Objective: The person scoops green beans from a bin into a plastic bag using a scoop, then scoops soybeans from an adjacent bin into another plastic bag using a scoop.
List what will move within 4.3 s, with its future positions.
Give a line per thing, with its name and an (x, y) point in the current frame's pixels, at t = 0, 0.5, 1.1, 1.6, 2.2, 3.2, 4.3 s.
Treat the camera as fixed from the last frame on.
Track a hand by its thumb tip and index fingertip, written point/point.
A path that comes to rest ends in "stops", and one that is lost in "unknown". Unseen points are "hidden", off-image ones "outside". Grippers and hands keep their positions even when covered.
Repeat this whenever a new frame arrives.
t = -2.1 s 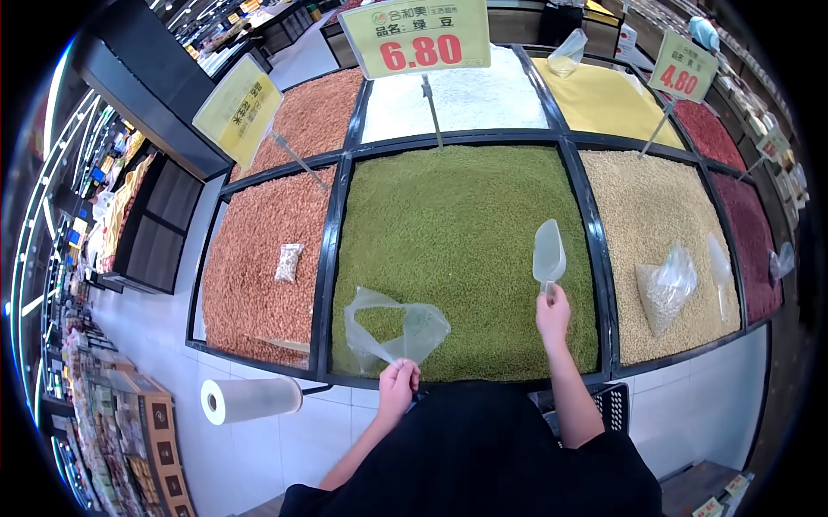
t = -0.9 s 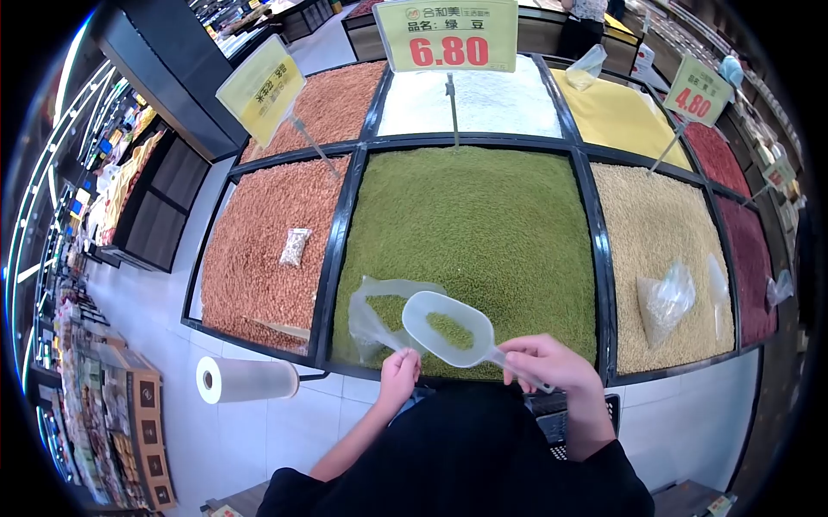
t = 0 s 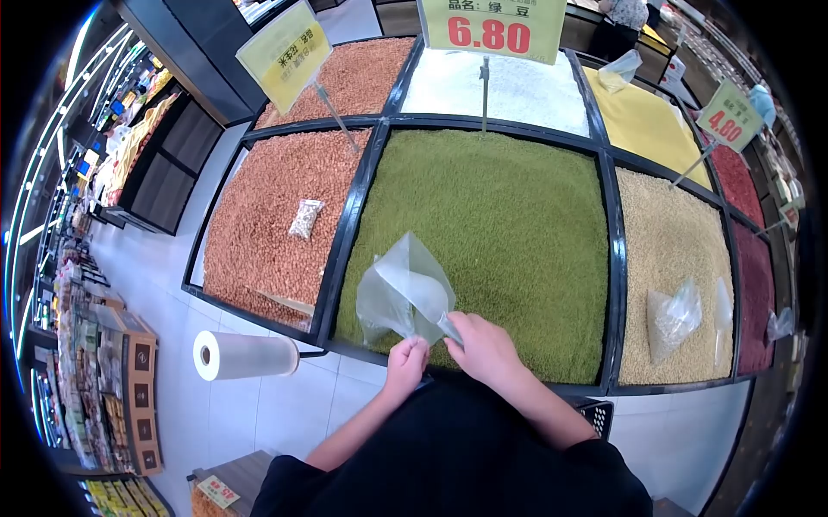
translucent plastic scoop: (422, 295) (487, 287) (490, 280) (569, 317) (548, 292) (466, 310) (417, 282)
left hand: (423, 341)/(426, 357) (414, 331)/(417, 346) (391, 341)/(394, 357) (406, 342)/(410, 357) (412, 345)/(415, 358) (419, 342)/(419, 355) (418, 336)/(420, 349)
right hand: (448, 342)/(456, 320) (488, 350)/(494, 337) (478, 335)/(480, 327) (548, 346)/(545, 351) (527, 321)/(524, 327) (501, 369)/(492, 364) (442, 331)/(451, 319)

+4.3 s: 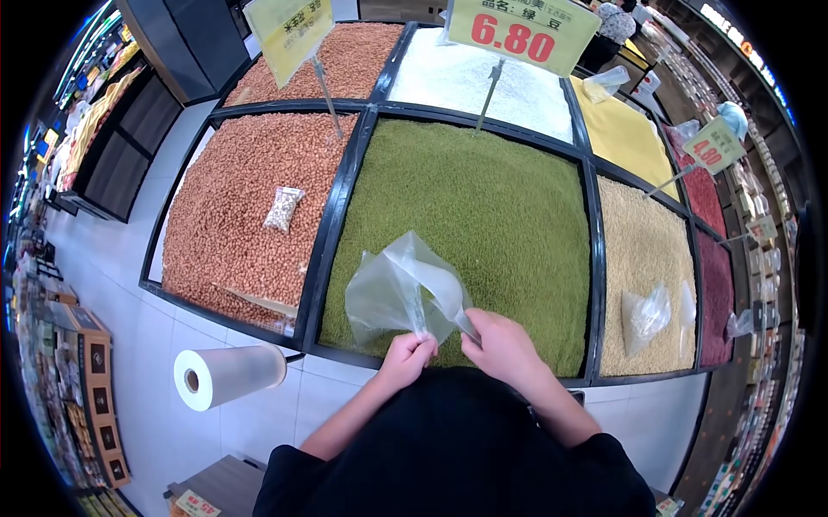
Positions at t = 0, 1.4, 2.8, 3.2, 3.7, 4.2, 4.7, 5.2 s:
translucent plastic scoop: (437, 287) (550, 295) (475, 315) (442, 307) (433, 298) (552, 286) (559, 289) (552, 279)
clear plastic bag: (399, 292) (412, 295) (393, 292) (402, 296) (402, 306) (418, 298) stops
right hand: (467, 337)/(473, 325) (537, 327)/(532, 328) (527, 364)/(509, 360) (463, 359)/(473, 351) (469, 350)/(473, 326) (542, 333)/(543, 326) (544, 321)/(547, 320) (535, 311)/(534, 311)

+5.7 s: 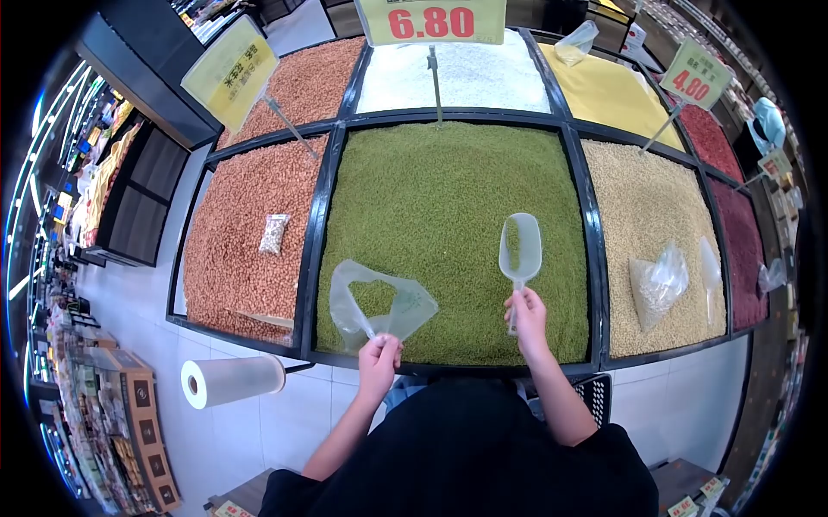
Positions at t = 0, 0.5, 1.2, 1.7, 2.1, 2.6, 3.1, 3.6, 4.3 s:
translucent plastic scoop: (520, 251) (477, 258) (404, 297) (392, 291) (382, 294) (525, 245) (543, 241) (513, 239) (432, 319)
clear plastic bag: (380, 302) (379, 302) (363, 300) (369, 298) (367, 304) (379, 300) (380, 301) (381, 301) (367, 303)
right hand: (517, 291)/(512, 290) (519, 310)/(505, 307) (442, 338)/(443, 333) (417, 339)/(428, 322) (428, 335)/(431, 313) (519, 295)/(524, 286) (533, 274)/(534, 275) (515, 279)/(508, 279) (482, 351)/(471, 357)

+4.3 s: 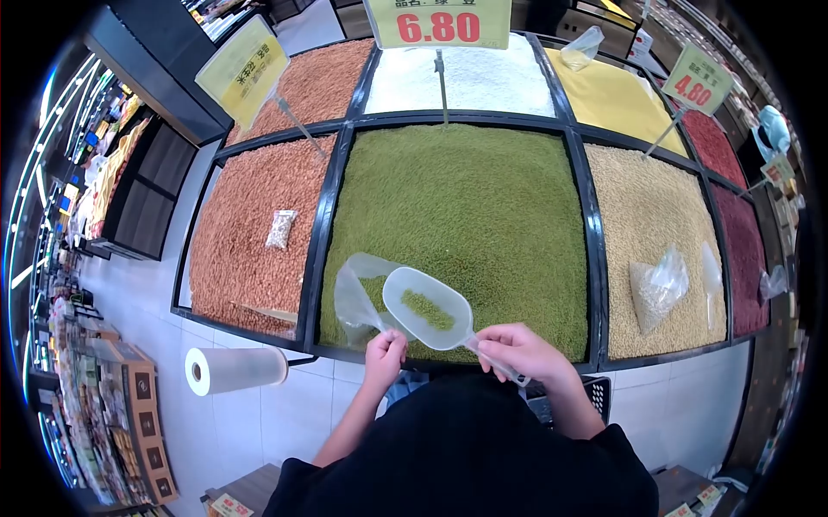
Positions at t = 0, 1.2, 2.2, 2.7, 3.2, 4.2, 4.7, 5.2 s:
translucent plastic scoop: (432, 311) (397, 299) (535, 264) (510, 249) (458, 283) (391, 291) (400, 287) (466, 247)
clear plastic bag: (370, 297) (375, 299) (384, 299) (382, 299) (380, 300) (368, 295) (355, 293) (360, 277)
left hand: (401, 336)/(402, 347) (402, 337)/(405, 348) (402, 338)/(405, 348) (406, 340)/(408, 348) (408, 336)/(409, 345) (406, 340)/(405, 345) (397, 324)/(399, 330) (368, 318)/(370, 328)
right hand: (480, 343)/(469, 350) (438, 339)/(439, 316) (520, 292)/(518, 304) (505, 289)/(495, 287) (502, 335)/(485, 336) (416, 337)/(422, 326) (442, 328)/(441, 304) (463, 308)/(463, 299)

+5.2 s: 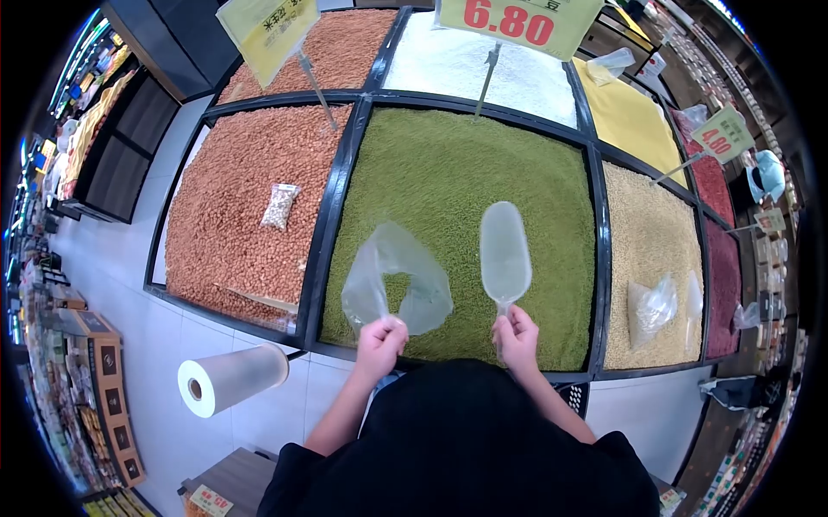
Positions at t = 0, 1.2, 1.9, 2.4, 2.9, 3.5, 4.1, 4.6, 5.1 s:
translucent plastic scoop: (505, 257) (535, 285) (468, 327) (428, 311) (440, 305) (568, 311) (539, 280) (517, 285) (459, 325)
clear plastic bag: (395, 280) (400, 304) (384, 298) (393, 300) (392, 300) (401, 305) (401, 304) (400, 304) (387, 299)
left hand: (402, 327)/(404, 338) (424, 349)/(424, 358) stops
right hand: (496, 320)/(494, 310) (521, 316)/(511, 319) (524, 375)/(503, 375) (455, 359)/(462, 357) (469, 366)/(474, 346) (550, 338)/(548, 341) (524, 315)/(519, 317) (543, 345)/(526, 336) (503, 371)/(491, 371)

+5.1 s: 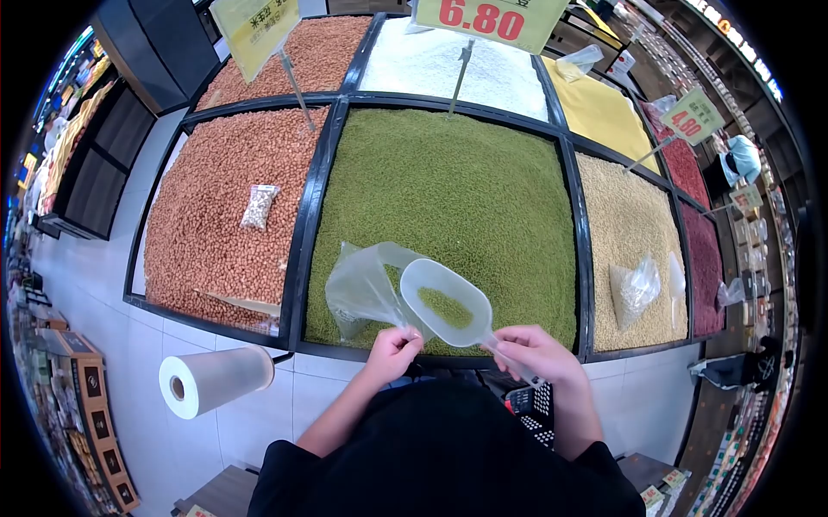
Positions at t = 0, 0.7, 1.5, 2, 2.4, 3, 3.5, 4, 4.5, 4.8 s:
translucent plastic scoop: (449, 305) (410, 292) (543, 275) (529, 245) (522, 242) (467, 321) (424, 294) (526, 278) (550, 280) (552, 279)
clear plastic bag: (373, 288) (378, 290) (385, 294) (386, 294) (386, 293) (370, 293) (383, 288) (395, 294) (391, 297) (388, 296)
left hand: (419, 340)/(419, 349) (420, 344)/(419, 347) (420, 343)/(420, 350) (422, 346)/(422, 352) (424, 342)/(424, 348) (421, 342)/(422, 351) (419, 343)/(421, 351) (420, 343)/(419, 346) (407, 353)/(389, 338) (372, 336)/(333, 314)
right hand: (498, 347)/(485, 350) (451, 338)/(456, 319) (536, 302)/(528, 306) (521, 274)/(513, 278) (531, 289)/(515, 285) (510, 355)/(495, 358) (444, 334)/(451, 320) (518, 332)/(525, 316) (541, 322)/(555, 309) (520, 308)/(537, 291)

